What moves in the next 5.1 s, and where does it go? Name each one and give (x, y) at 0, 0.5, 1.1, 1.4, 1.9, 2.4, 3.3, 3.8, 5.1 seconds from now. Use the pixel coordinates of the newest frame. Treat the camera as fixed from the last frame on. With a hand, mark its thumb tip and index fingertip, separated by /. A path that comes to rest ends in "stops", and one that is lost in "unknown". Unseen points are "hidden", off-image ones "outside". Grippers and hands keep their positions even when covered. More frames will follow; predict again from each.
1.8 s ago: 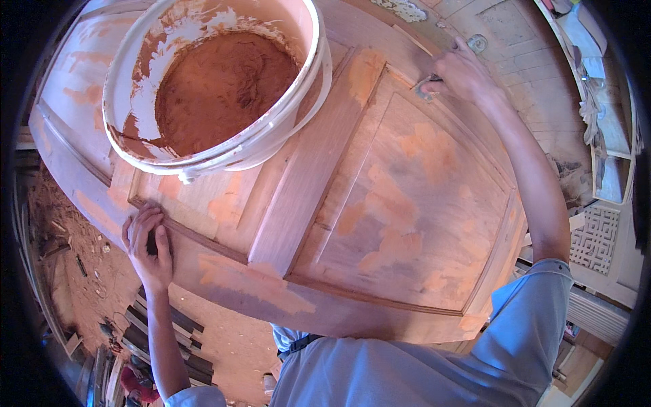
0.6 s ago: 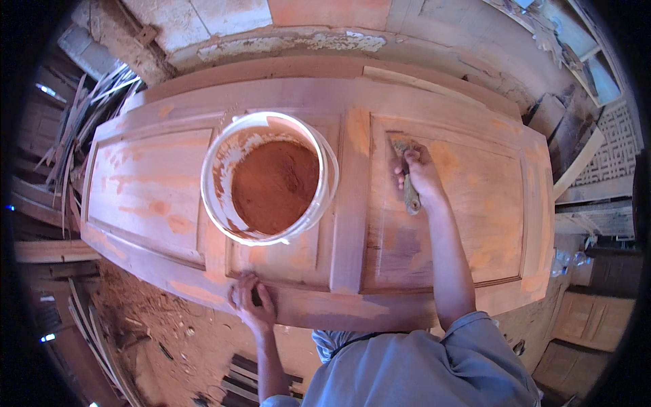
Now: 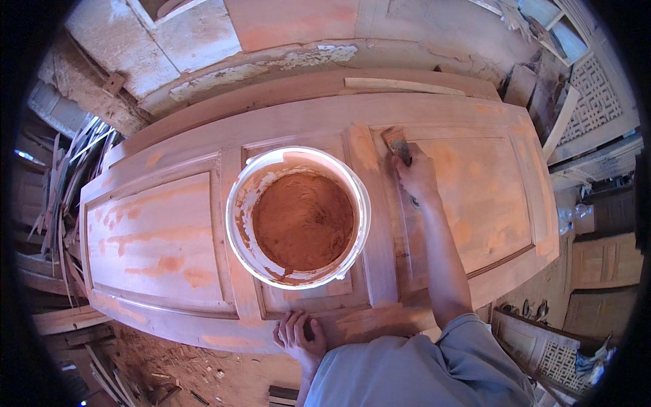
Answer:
putty knife: (403, 159) (394, 157) (388, 152) (389, 152) (401, 160) (396, 155) (422, 138) (423, 115) (441, 119)
left hand: (312, 321)/(306, 317) (320, 323)/(313, 319) (319, 324)/(312, 320) (320, 324)/(313, 320) (321, 323)/(313, 319) (320, 324)/(314, 320) (322, 324)/(315, 320) stops
right hand: (399, 158)/(404, 146) (392, 157)/(395, 137) (388, 153)/(391, 137) (390, 151)/(389, 140) (397, 153)/(398, 140) (395, 151)/(399, 137) (417, 132)/(419, 131) (411, 122)/(414, 121) (427, 129)/(439, 125)

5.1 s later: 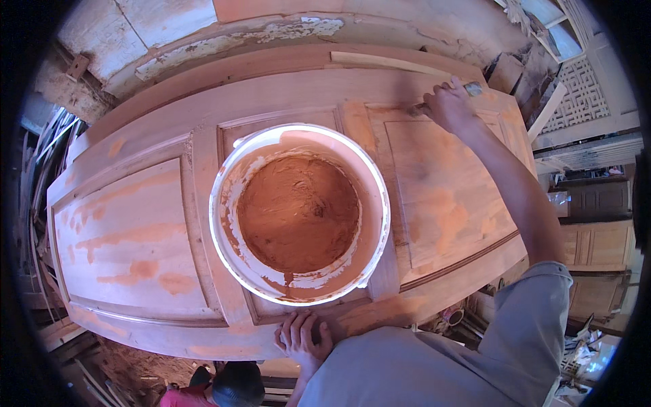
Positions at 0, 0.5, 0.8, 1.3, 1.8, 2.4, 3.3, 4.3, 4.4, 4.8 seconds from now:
putty knife: (439, 101) (402, 82) (428, 82) (414, 82) (398, 80) (417, 79) (387, 127) (416, 139) (423, 141) (332, 178)
right hand: (424, 110)/(435, 107) (395, 98)/(405, 86) (422, 98)/(431, 91) (415, 92)/(421, 91) (393, 90)/(399, 90) (402, 94)/(414, 90) (387, 131)/(391, 120) (409, 142)/(412, 126) (418, 147)/(420, 128) (362, 192)/(355, 180)

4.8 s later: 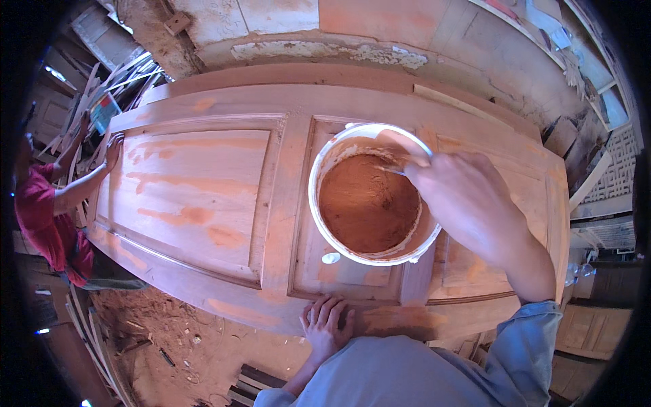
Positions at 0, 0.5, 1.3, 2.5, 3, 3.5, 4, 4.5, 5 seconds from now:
putty knife: (409, 174) hidden hidden (406, 178) (408, 211) (421, 180) (532, 173) (513, 149) (461, 119)
left hand: (350, 312)/(344, 303) (352, 310)/(344, 301) (352, 310)/(347, 302) (352, 312)/(345, 303) (351, 312)/(344, 303) (351, 310)/(345, 302) (346, 306)/(340, 300) (340, 308)/(323, 301) (331, 306)/(316, 299)
right hand: (428, 189)/(424, 181) (394, 165)/(398, 162) (389, 161)/(389, 156) (431, 222)/(433, 213) (437, 217)/(434, 211) (438, 174)/(436, 187) (536, 184)/(529, 168) (500, 155)/(509, 150) (455, 137)/(468, 127)

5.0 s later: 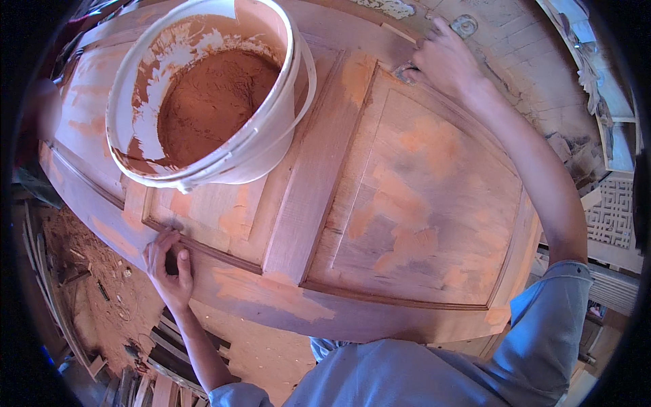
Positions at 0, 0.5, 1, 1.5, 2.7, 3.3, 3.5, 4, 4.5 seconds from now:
putty knife: (425, 57) (418, 49) (416, 51) (430, 58) (438, 65) (451, 58) (451, 68) (460, 97) (427, 137)
right hand: (410, 76)/(433, 69) (401, 70)/(426, 62) (406, 74)/(424, 67) (417, 79)/(434, 70) (428, 84)/(442, 71) (443, 72)/(452, 61) (437, 84)/(450, 75) (459, 95)/(463, 80) (425, 118)/(424, 118)

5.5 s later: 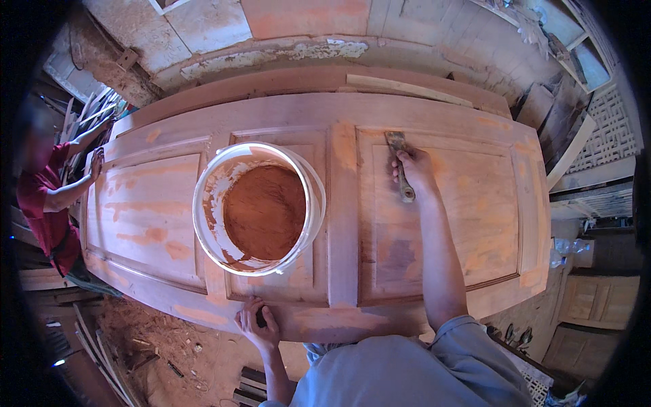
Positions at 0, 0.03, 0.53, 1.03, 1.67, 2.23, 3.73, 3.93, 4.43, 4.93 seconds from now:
putty knife: (401, 165) (400, 165) (402, 163) (397, 163) (399, 164) (398, 163) (438, 144) (430, 134) (425, 113) (408, 103)
right hand: (397, 151)/(393, 154) (397, 151)/(394, 154) (402, 149)/(399, 155) (398, 149)/(394, 154) (399, 148)/(395, 153) (397, 146)/(394, 151) (440, 131)/(434, 120) (424, 134)/(425, 120) (420, 122)/(417, 121) (403, 112)/(406, 112)

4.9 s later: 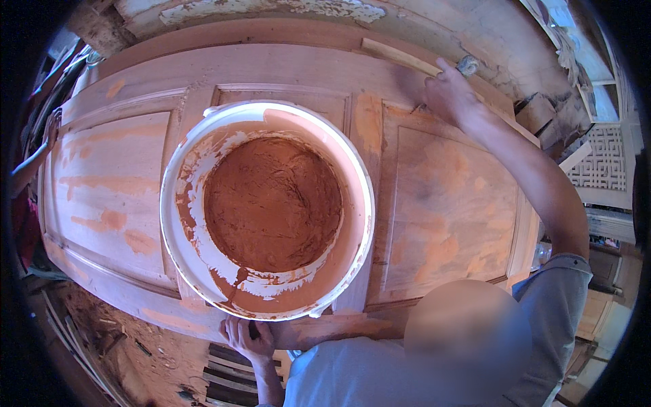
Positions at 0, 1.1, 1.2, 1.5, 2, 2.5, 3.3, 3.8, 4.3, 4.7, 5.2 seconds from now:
putty knife: (441, 88) (430, 143) (432, 140) (439, 103) (422, 86) (421, 85) (458, 100) (446, 100) (426, 86) (431, 90) (429, 97)
right hand: (433, 97)/(436, 96) (428, 145)/(433, 135) (432, 142)/(436, 131) (425, 111)/(419, 113) (406, 91)/(416, 95) (411, 94)/(421, 96) (450, 108)/(456, 112) (432, 101)/(434, 103) (406, 95)/(415, 88) (408, 97)/(418, 93) (412, 101)/(417, 93)

